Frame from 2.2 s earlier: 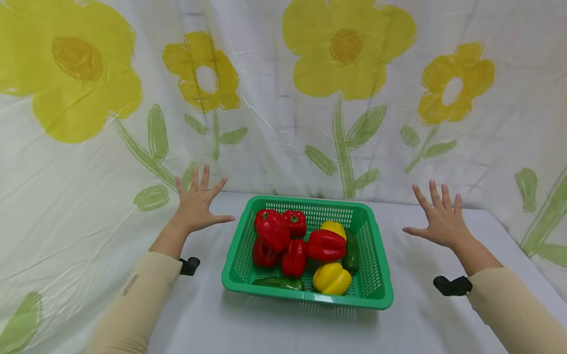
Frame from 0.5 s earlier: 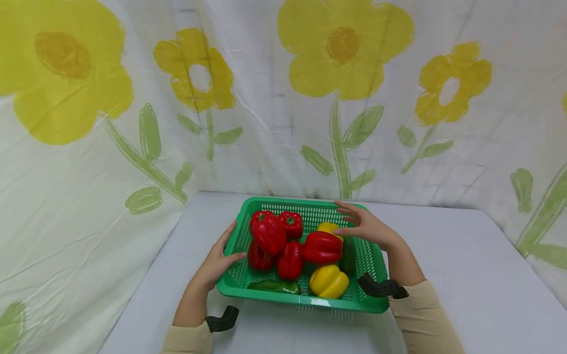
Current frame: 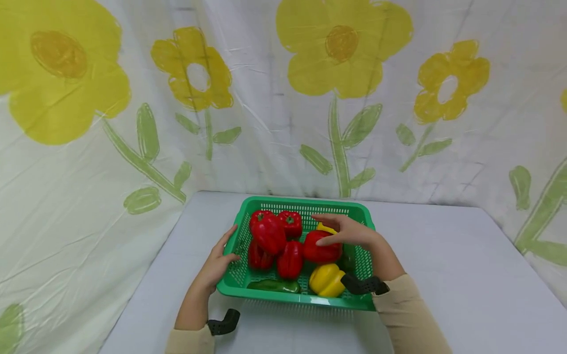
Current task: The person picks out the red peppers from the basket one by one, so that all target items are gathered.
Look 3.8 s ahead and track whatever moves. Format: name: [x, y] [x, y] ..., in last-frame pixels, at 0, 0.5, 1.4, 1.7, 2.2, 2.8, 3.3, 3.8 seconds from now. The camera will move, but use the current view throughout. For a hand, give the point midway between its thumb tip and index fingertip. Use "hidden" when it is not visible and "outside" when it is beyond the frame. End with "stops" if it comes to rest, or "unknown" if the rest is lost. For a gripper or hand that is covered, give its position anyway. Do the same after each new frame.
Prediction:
red bell pepper: [322, 247] [322, 247] [322, 247] [326, 238] [341, 234] [359, 238] [387, 234] [396, 232]
right hand: [311, 229] [309, 237] [308, 242] [314, 232] [333, 222] [354, 225] [387, 221] [398, 218]

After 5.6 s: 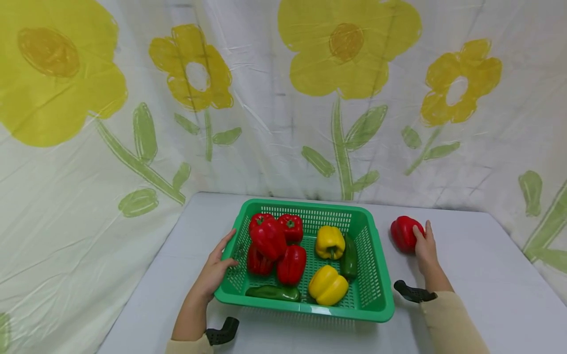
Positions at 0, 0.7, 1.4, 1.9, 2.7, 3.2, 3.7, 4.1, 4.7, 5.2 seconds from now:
right hand: [420, 224] [425, 218] [410, 209] [393, 202] [353, 203] [322, 212] [301, 217] [283, 223] [268, 231] [262, 235]

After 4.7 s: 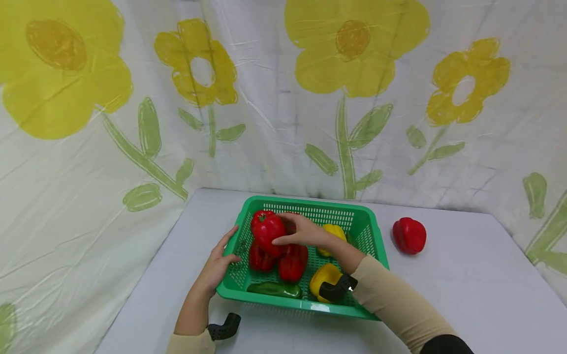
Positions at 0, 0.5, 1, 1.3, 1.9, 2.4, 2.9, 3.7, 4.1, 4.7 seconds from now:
red bell pepper: [270, 235] [269, 236] [268, 240] [268, 241] [276, 240] [282, 240] [290, 246] [311, 246] [326, 248] [355, 256]
right hand: [270, 228] [265, 232] [263, 236] [264, 236] [266, 231] [271, 232] [275, 237] [297, 234] [312, 237] [346, 245]

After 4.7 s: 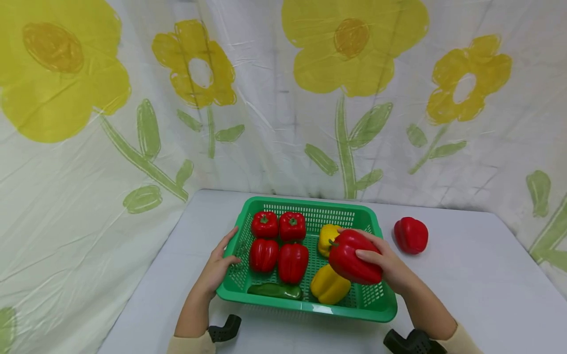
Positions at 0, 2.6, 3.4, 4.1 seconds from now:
red bell pepper: [355, 257] [453, 278] [447, 259] hidden
right hand: [346, 245] [463, 265] [456, 248] unknown

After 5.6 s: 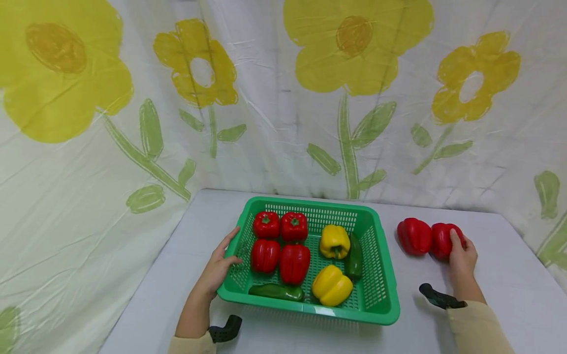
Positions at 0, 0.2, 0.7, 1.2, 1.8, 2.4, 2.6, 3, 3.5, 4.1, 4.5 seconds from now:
right hand: [458, 231] [459, 231] [468, 236] [472, 234] [455, 225] [432, 217] [422, 216] [388, 219] [358, 218] [323, 232] [312, 239]

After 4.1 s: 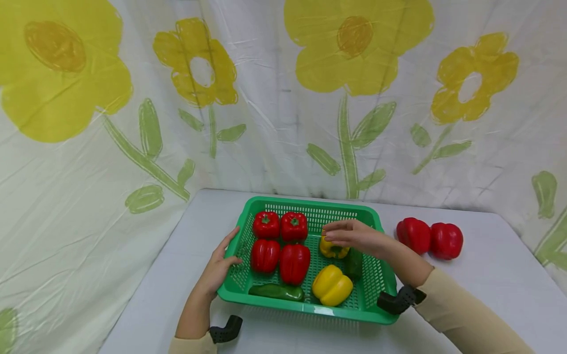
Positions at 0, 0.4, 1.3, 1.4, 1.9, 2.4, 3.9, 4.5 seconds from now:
red bell pepper: [295, 265] [295, 265] [295, 265] [295, 265] [294, 264] [294, 264] [304, 261] [314, 265]
right hand: [323, 232] [312, 239] [301, 247] [300, 248] [296, 254] [294, 256] [300, 247] [309, 249]

